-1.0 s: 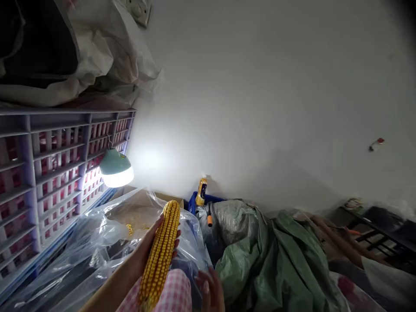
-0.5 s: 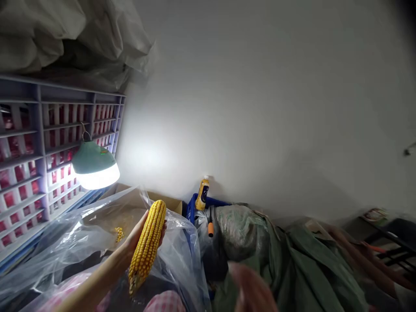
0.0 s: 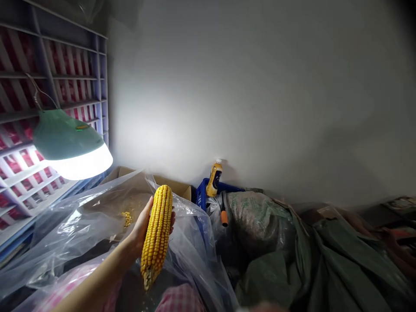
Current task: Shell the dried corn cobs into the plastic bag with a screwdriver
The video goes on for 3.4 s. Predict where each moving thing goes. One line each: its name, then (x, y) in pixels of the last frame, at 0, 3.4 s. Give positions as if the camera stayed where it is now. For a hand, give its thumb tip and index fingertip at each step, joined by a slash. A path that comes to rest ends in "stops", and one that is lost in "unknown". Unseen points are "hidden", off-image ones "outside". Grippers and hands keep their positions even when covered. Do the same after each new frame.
yellow dried corn cob: (157, 233) (154, 276)
orange-handled screwdriver: (224, 212) outside
left hand: (157, 198)/(172, 208) (153, 253)/(169, 264)

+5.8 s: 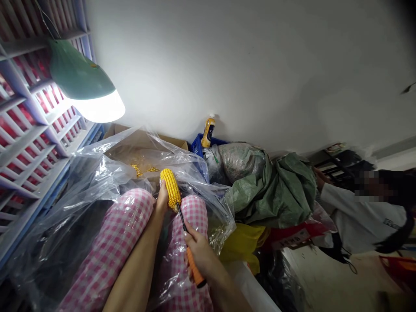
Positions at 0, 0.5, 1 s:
orange-handled screwdriver: (189, 249) (191, 245) (193, 239)

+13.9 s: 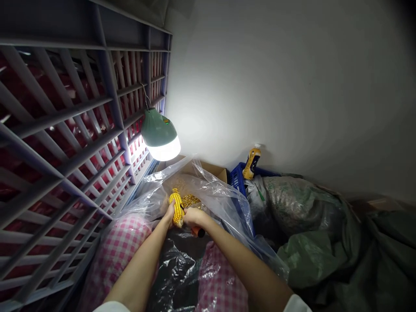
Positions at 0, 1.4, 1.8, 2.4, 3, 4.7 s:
yellow dried corn cob: hidden hidden hidden (188, 209) (188, 212) (198, 204)
orange-handled screwdriver: hidden (189, 238) (188, 242) (182, 242) (182, 249) (190, 243)

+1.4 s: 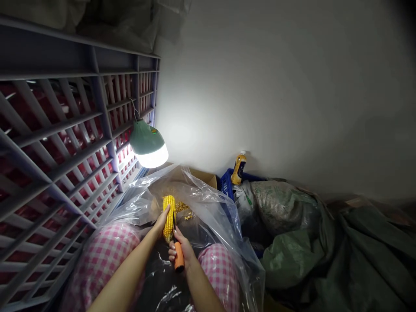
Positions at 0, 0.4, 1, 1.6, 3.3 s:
yellow dried corn cob: hidden hidden (177, 216) (178, 219) (187, 209)
orange-handled screwdriver: (177, 244) (175, 248) (170, 249) (170, 257) (179, 250)
right hand: (175, 232)/(171, 226) (178, 227)/(173, 244) (174, 237)/(170, 234) (169, 248)/(169, 246) (177, 245)/(177, 236)

